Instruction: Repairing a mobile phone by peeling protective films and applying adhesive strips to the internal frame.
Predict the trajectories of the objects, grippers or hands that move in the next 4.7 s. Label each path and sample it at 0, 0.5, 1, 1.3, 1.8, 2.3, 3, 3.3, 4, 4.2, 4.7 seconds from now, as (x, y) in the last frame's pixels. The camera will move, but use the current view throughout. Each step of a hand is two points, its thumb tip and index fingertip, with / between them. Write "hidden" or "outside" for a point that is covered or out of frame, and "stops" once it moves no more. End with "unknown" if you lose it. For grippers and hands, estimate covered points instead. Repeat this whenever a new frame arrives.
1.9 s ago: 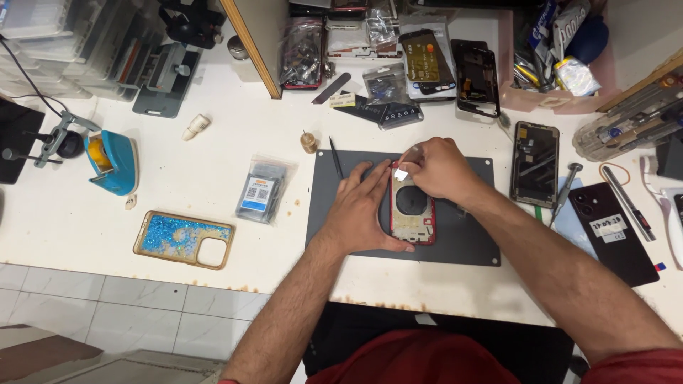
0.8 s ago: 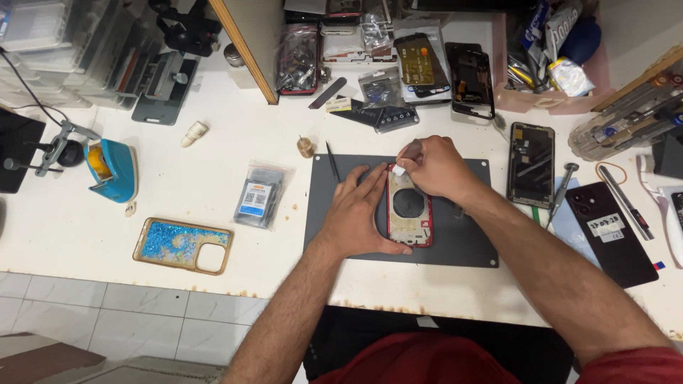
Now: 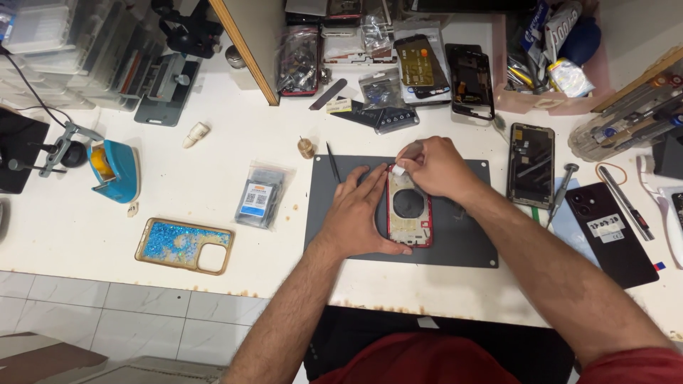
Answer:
flat metal pry tool: (409, 156) (413, 160) (428, 167) (421, 171) (422, 169) (418, 168) (425, 172) (419, 174) (419, 170) (425, 162) (414, 162)
right hand: (402, 161)/(397, 157) (404, 169)/(399, 163) (417, 178)/(413, 171) (408, 179)/(405, 171) (408, 176)/(407, 169) (408, 173)/(405, 167) (412, 180)/(410, 171) (409, 178)/(405, 171) (407, 177)/(405, 170) (416, 169)/(413, 162) (406, 170)/(401, 164)

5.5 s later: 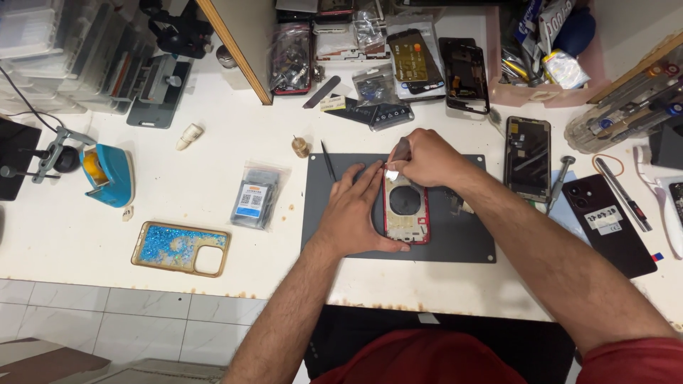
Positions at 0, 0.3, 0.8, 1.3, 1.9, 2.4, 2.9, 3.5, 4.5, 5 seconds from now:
flat metal pry tool: (399, 156) (419, 144) (561, 195) (546, 238) (542, 245) (545, 225) (533, 235) (546, 222) (517, 213) (461, 189)
left hand: (406, 253)/(380, 172) (407, 254)/(380, 172) (439, 228)/(432, 207) (496, 246)/(503, 217) (493, 245)/(502, 218) (495, 230)/(501, 218) (500, 220)/(500, 215) (499, 223)/(496, 224) (394, 187)/(390, 184) (309, 153)/(292, 155)
right hand: (393, 168)/(389, 162) (408, 151)/(407, 144) (536, 193)/(538, 189) (533, 239)/(521, 228) (537, 253)/(523, 241) (534, 229)/(531, 218) (527, 237)/(517, 228) (535, 227)/(532, 218) (500, 208)/(496, 204) (446, 189)/(442, 181)

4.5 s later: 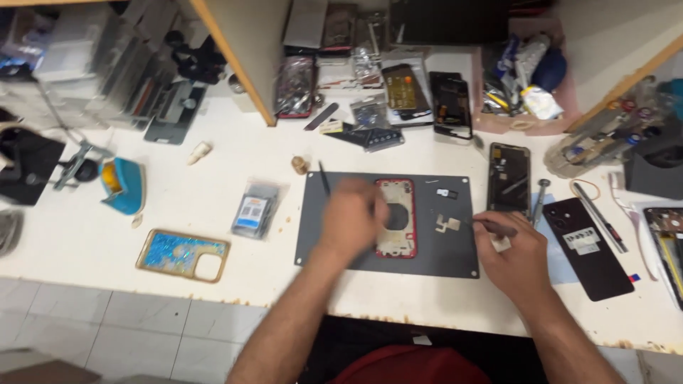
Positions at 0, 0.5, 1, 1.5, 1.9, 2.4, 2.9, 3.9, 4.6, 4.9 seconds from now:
flat metal pry tool: (495, 227) (444, 204) (445, 194) (444, 199) (440, 200) (439, 203) (439, 202) (413, 203) (401, 211) (396, 216)
small amber needle-tip bottle: (300, 164) (301, 167) (313, 162) (356, 198) (358, 200) (363, 203) (361, 193) hidden (303, 156) (303, 156)
left hand: (383, 201)/(380, 198) (307, 168)/(291, 170) (323, 161)/(316, 143) (361, 203)/(357, 187) (365, 202)/(360, 190) (371, 199)/(365, 191) (364, 194)/(359, 185) (329, 175)/(323, 139) (390, 269)/(381, 175) (391, 268)/(381, 174)
right hand: (480, 223)/(475, 219) (429, 203)/(426, 196) (432, 195)/(430, 186) (430, 197)/(429, 188) (426, 201)/(426, 192) (426, 202)/(425, 195) (426, 202)/(425, 195) (405, 202)/(395, 196) (404, 216)/(389, 210) (403, 220)/(386, 215)

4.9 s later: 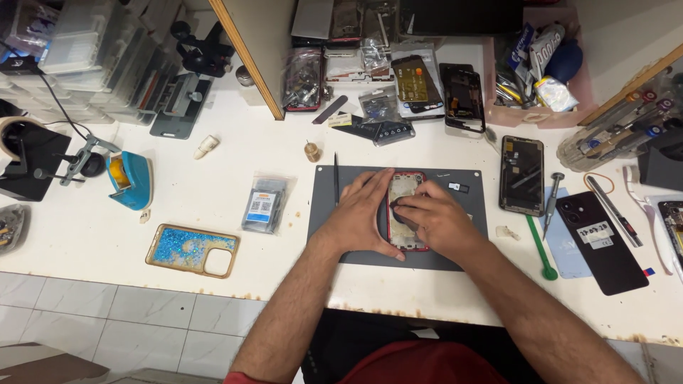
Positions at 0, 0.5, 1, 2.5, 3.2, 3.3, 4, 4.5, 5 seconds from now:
flat metal pry tool: (407, 211) (406, 209) (406, 207) (402, 209) (403, 205) (408, 196) (422, 173) (406, 170) (403, 168)
right hand: (414, 216)/(396, 211) (408, 215)/(394, 208) (407, 214)/(396, 205) (401, 216)/(391, 208) (406, 212)/(393, 204) (405, 196)/(396, 189) (412, 180)/(410, 175) (402, 175)/(400, 169) (398, 171)/(396, 170)

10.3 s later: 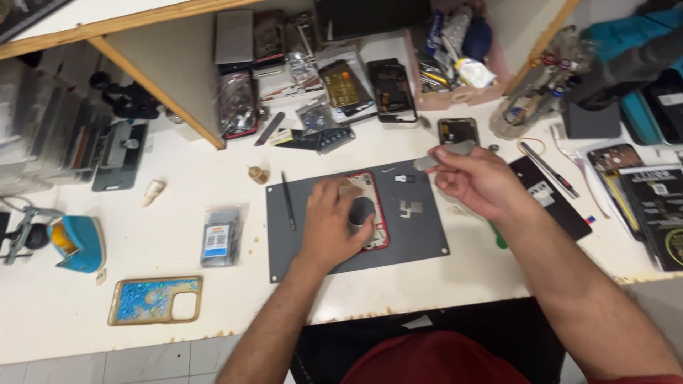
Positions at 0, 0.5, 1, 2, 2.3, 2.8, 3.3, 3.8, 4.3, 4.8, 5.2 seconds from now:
flat metal pry tool: (444, 156) (511, 185) (490, 219) (487, 213) (492, 211) (505, 203) (457, 194) (379, 205) (346, 214) (356, 232) (352, 214)
black phone display assembly: (459, 139) (459, 139) (459, 139) (459, 139) (459, 139) (459, 139) (459, 139) (459, 139) (459, 152) (269, 176) (197, 243)
left hand: (371, 218)/(360, 193) (446, 218)/(451, 204) (447, 217)/(447, 212) (441, 219)/(446, 213) (442, 220)/(446, 214) (443, 214)/(444, 212) (434, 203)/(431, 202) (374, 210)/(371, 204) (342, 218)/(338, 211) (358, 228)/(358, 223) (338, 230)/(333, 224)
right hand: (437, 153)/(431, 153) (504, 182)/(494, 178) (471, 216)/(466, 209) (478, 219)/(476, 201) (483, 216)/(479, 208) (490, 211)/(485, 198) (450, 198)/(455, 187) (412, 181)/(420, 174) (439, 156)/(481, 140) (275, 216)/(287, 168) (203, 265)/(207, 234)

